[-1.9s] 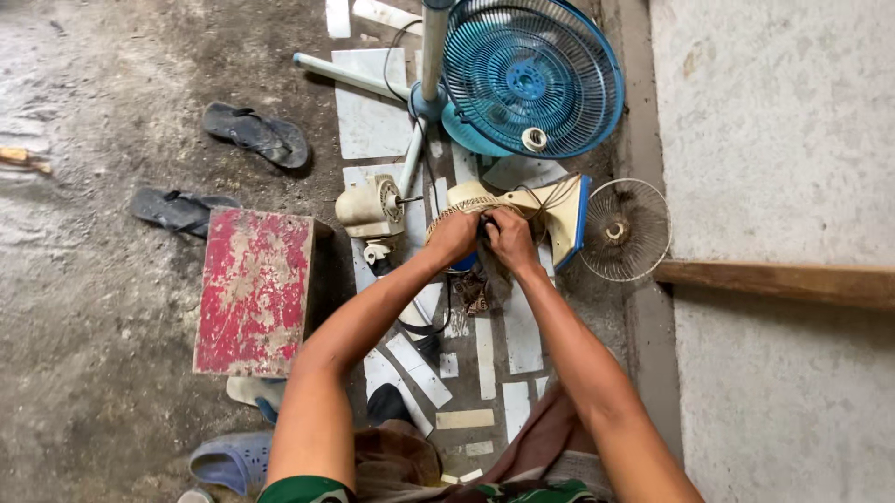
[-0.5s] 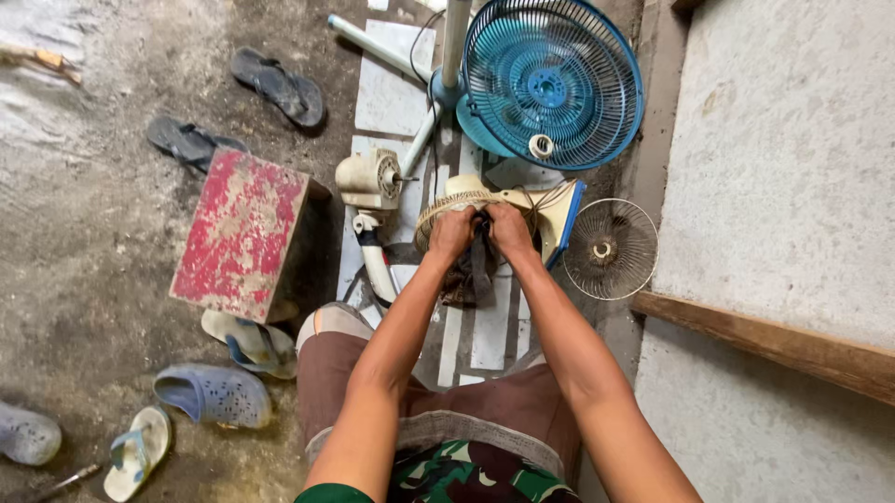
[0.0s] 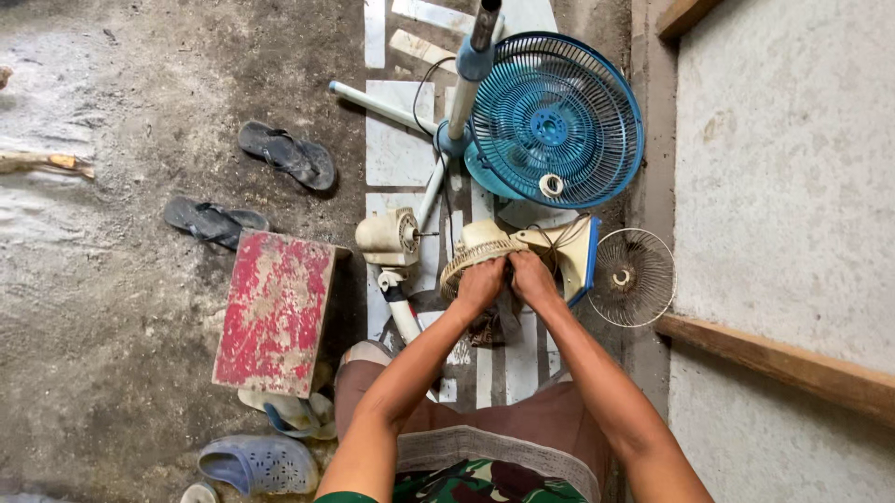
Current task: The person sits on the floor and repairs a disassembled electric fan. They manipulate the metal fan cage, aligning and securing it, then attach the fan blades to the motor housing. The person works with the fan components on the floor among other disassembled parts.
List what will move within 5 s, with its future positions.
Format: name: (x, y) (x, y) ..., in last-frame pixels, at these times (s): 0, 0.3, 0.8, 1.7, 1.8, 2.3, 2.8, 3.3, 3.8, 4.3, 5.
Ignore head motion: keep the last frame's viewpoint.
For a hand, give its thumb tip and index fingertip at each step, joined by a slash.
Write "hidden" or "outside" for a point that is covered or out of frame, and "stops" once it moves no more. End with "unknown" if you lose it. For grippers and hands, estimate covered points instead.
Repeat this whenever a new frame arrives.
small cream and blue desk fan with wire cage: (520, 251) (515, 247) (528, 249) (533, 279) (529, 280) (516, 279) (516, 286) (517, 280) (516, 272) stops
blue plastic fan blades: hidden hidden hidden (509, 295) (506, 294) (489, 295) (487, 303) (484, 300) (488, 297) (484, 296) (483, 290)
dirty gray-brown rag: (505, 305) (505, 295) (511, 292) (498, 291) (493, 294) (493, 322) (486, 295) (490, 275) (500, 283) (481, 287) (490, 273)
left hand: (501, 266)/(500, 262) (496, 267)/(495, 264) (496, 277)/(491, 262) (485, 310)/(485, 289) (482, 305)/(479, 284) (473, 300)/(470, 282) (477, 297)/(478, 279) (479, 300)/(480, 281) (474, 294)/(474, 284) (471, 291)/(470, 282) (474, 297)/(475, 268)
right hand: (518, 265)/(511, 260) (515, 267)/(508, 261) (506, 269)/(501, 254) (499, 299)/(507, 283) (494, 303)/(504, 285) (498, 310)/(499, 304) (485, 301)/(488, 291) (489, 286)/(494, 273) (499, 279)/(503, 269) (492, 289)/(482, 275) (486, 292)/(492, 286)

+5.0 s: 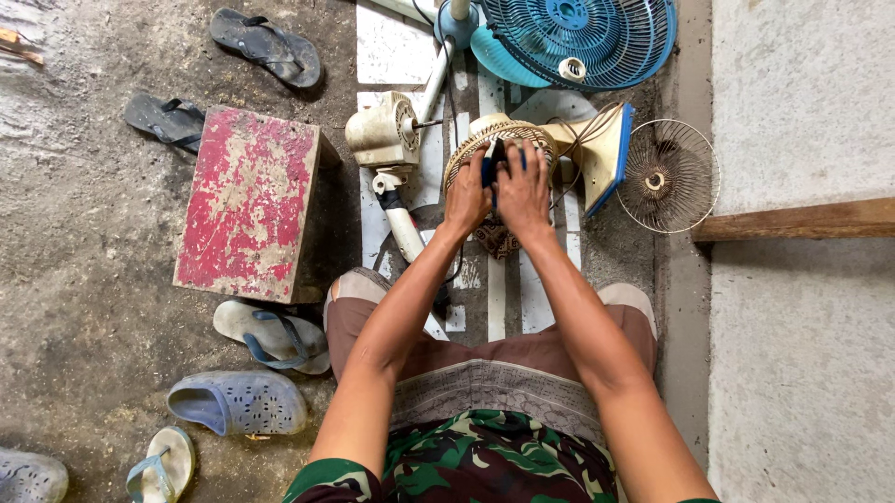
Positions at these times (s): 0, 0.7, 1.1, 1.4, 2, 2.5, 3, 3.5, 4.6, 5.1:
dirty gray-brown rag: (501, 154) (514, 149) hidden hidden hidden hidden (549, 172) stops
left hand: (481, 186)/(482, 148) (474, 179)/(486, 152) (502, 176)/(499, 148) (494, 168)/(499, 153) (493, 169)/(490, 164) (489, 170)/(487, 162) stops
right hand: (495, 177)/(502, 171) (525, 154)/(524, 142) (521, 156)/(517, 142) (521, 154)/(516, 145) (517, 161)/(506, 148) (527, 156)/(526, 147) (509, 166)/(516, 155) (508, 178)/(507, 166) (500, 172)/(500, 160) (503, 163)/(504, 156)

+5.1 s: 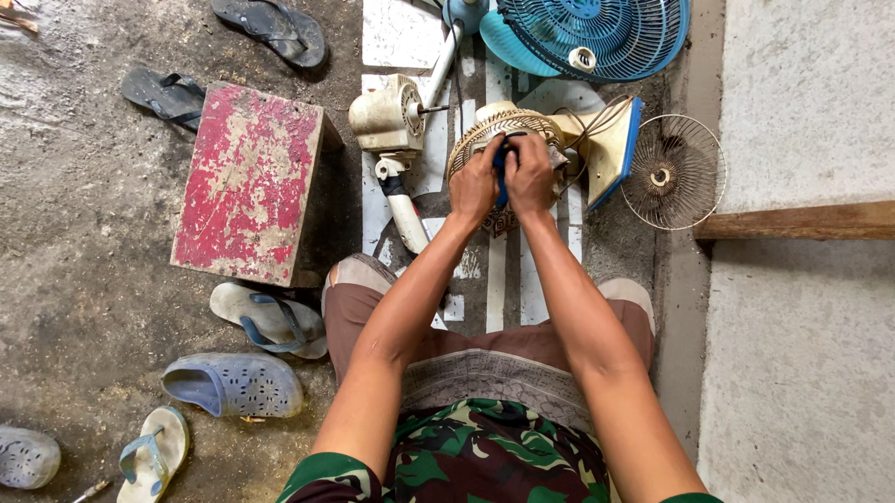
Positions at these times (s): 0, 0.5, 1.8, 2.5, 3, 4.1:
small cream and blue desk fan with wire cage: (540, 140) (538, 135) (538, 180) (533, 193) stops
blue plastic fan blades: (502, 168) (503, 164) (501, 223) (495, 235) stops
dirty gray-brown rag: (555, 162) (553, 157) (545, 206) (542, 220) (543, 219) (556, 218)
left hand: (493, 158)/(498, 136) (493, 157)/(496, 133) (487, 214)/(495, 190) (487, 218)/(497, 199) (491, 217)/(498, 199) (484, 220)/(489, 210)
right hand: (511, 149)/(512, 141) (500, 157)/(506, 140) (504, 203)/(510, 195) (503, 216)/(507, 207) (504, 210)/(511, 201) (518, 198)/(519, 186)

